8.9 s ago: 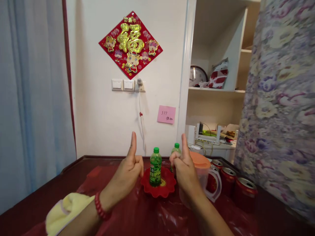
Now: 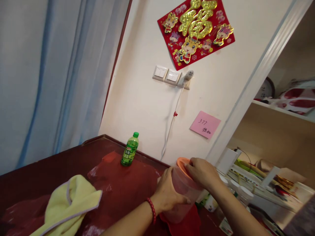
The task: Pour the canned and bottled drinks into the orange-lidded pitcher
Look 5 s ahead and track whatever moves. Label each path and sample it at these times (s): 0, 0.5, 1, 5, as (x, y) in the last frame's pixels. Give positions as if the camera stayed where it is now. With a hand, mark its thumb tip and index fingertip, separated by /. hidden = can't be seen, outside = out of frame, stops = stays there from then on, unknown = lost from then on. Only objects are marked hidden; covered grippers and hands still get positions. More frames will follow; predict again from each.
green plastic drink bottle: (129, 150) (129, 150) (129, 150) outside
clear plastic pitcher: (182, 194) (181, 194) (181, 195) (206, 206)
orange pitcher lid: (188, 168) (188, 168) (193, 163) hidden
left hand: (190, 205)/(176, 168) (190, 204)/(177, 171) (190, 203)/(176, 169) outside
right hand: (189, 164)/(191, 171) (188, 164)/(190, 169) (194, 155)/(196, 164) unknown

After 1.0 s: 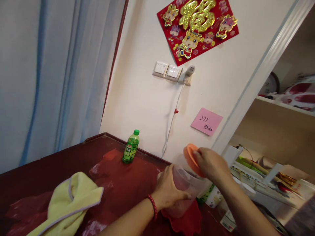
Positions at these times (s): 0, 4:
green plastic drink bottle: (131, 147) outside
clear plastic pitcher: (182, 191) (207, 202)
left hand: (191, 199)/(177, 166) outside

